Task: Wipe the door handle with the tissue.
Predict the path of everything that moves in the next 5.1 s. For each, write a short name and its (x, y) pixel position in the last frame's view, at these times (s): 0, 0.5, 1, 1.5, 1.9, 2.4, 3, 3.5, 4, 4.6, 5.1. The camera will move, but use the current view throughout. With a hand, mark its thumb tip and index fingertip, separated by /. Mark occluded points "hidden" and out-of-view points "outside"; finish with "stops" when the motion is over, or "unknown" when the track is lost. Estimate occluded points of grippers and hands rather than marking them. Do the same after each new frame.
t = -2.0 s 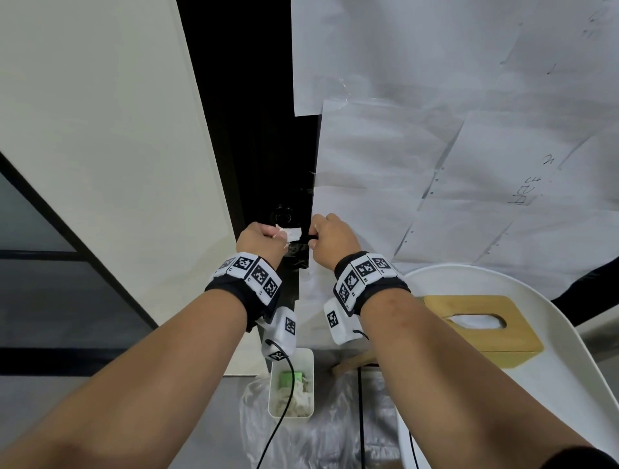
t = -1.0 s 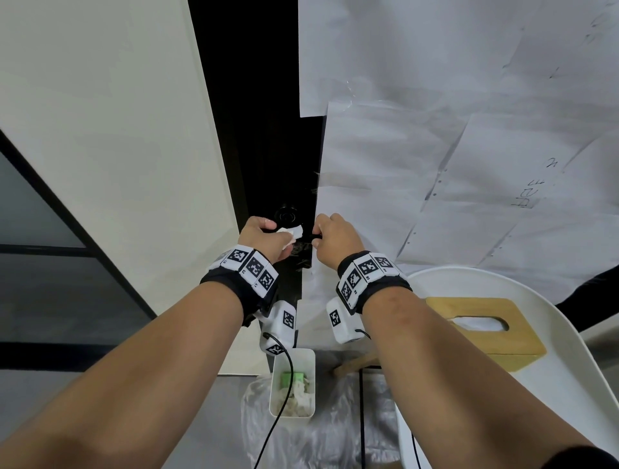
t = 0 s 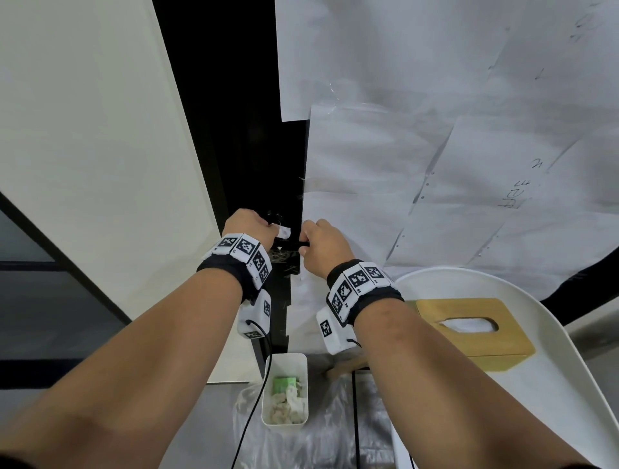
crumpled white tissue: (282, 232) (282, 234) (281, 239) (278, 237) (279, 237) (271, 246) (257, 229) (270, 231) (275, 226) (280, 238) (280, 238)
left hand: (274, 224)/(270, 231) (270, 230)/(269, 229) (271, 236)/(269, 231) (279, 241)/(263, 232) (282, 247)/(263, 224) (268, 248)/(257, 236) (250, 228)/(249, 222) (267, 228)/(267, 231) (270, 228)/(270, 226) (277, 231)/(275, 228) (263, 231)/(269, 222)
right hand: (304, 246)/(304, 240) (305, 245)/(304, 241) (303, 247)/(303, 240) (304, 246)/(304, 240) (304, 246)/(304, 239) (305, 247)/(304, 240) (305, 247)/(304, 239) (305, 247)/(303, 239) (306, 247)/(303, 240) (304, 243)/(303, 239) (276, 239)/(283, 236)

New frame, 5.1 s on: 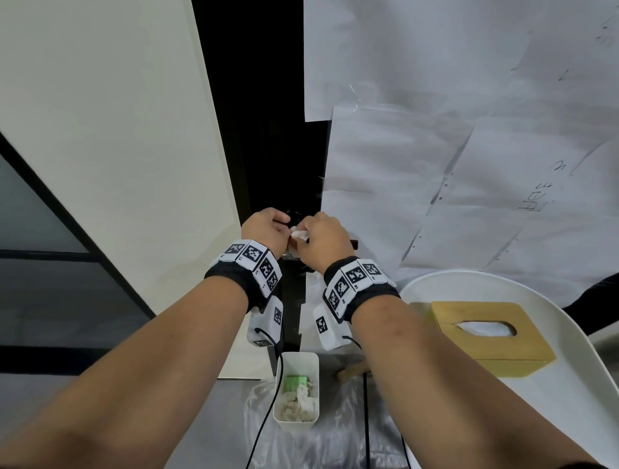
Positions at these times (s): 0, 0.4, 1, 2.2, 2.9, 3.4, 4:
crumpled white tissue: (299, 235) (316, 240) (321, 238) (307, 237) (302, 239) (344, 241) (349, 247)
left hand: (282, 228)/(288, 219) (294, 233)/(291, 225) stops
right hand: (295, 236)/(301, 233) (323, 240)/(317, 234) (331, 242)/(330, 241) (318, 242)/(315, 241) (311, 246)/(308, 246) (352, 247)/(353, 248) (342, 249)/(349, 264)

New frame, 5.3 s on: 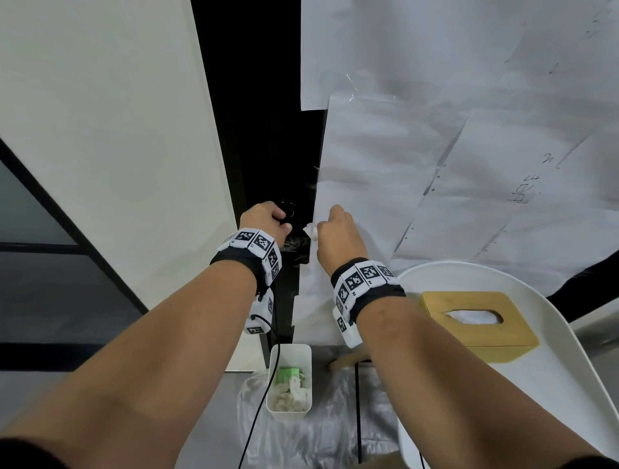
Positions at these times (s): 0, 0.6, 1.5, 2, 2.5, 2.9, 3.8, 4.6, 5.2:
left hand: (286, 222)/(283, 216) (287, 222)/(284, 216) (288, 223)/(285, 217) (289, 223)/(285, 213) (286, 221)/(293, 219) (292, 227)/(295, 223) stops
right hand: (332, 238)/(324, 237) (330, 239)/(319, 238) (336, 239)/(327, 230) (323, 239)/(315, 233) (326, 238)/(324, 229) (312, 239)/(309, 230) (313, 232)/(311, 231) (314, 235)/(311, 227) (318, 236)/(312, 228)

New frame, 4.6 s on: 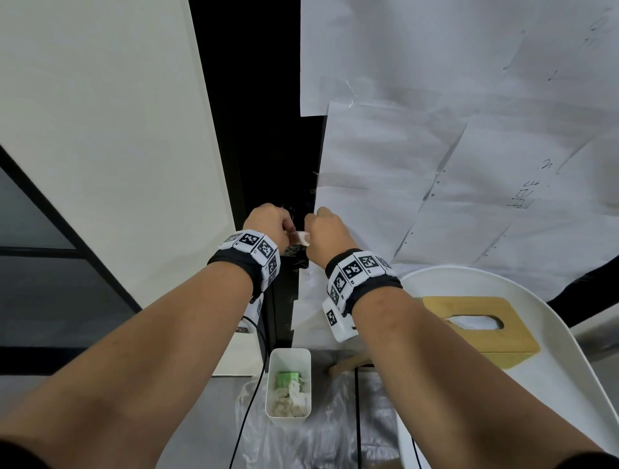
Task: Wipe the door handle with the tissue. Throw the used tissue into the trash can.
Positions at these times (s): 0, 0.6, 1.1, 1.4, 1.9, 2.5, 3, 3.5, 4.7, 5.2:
crumpled white tissue: (300, 238) (301, 238) (301, 235) (301, 238) (301, 237) (300, 236) (307, 237) (308, 240) (312, 305) (300, 357)
left hand: (290, 237)/(293, 231) (292, 237)/(295, 232) (290, 238)/(296, 234) (284, 236)/(294, 230) (289, 239)/(292, 231) (288, 236)/(291, 232) (292, 242)/(293, 231) (295, 233)/(300, 229) (300, 304)/(304, 303) (288, 350)/(293, 352)
right hand: (314, 241)/(311, 232) (317, 242)/(312, 233) (316, 237)/(312, 234) (316, 239)/(312, 234) (317, 242)/(312, 236) (317, 239)/(313, 233) (325, 240)/(321, 235) (326, 241)/(323, 240) (329, 310)/(323, 301) (314, 360)/(307, 352)

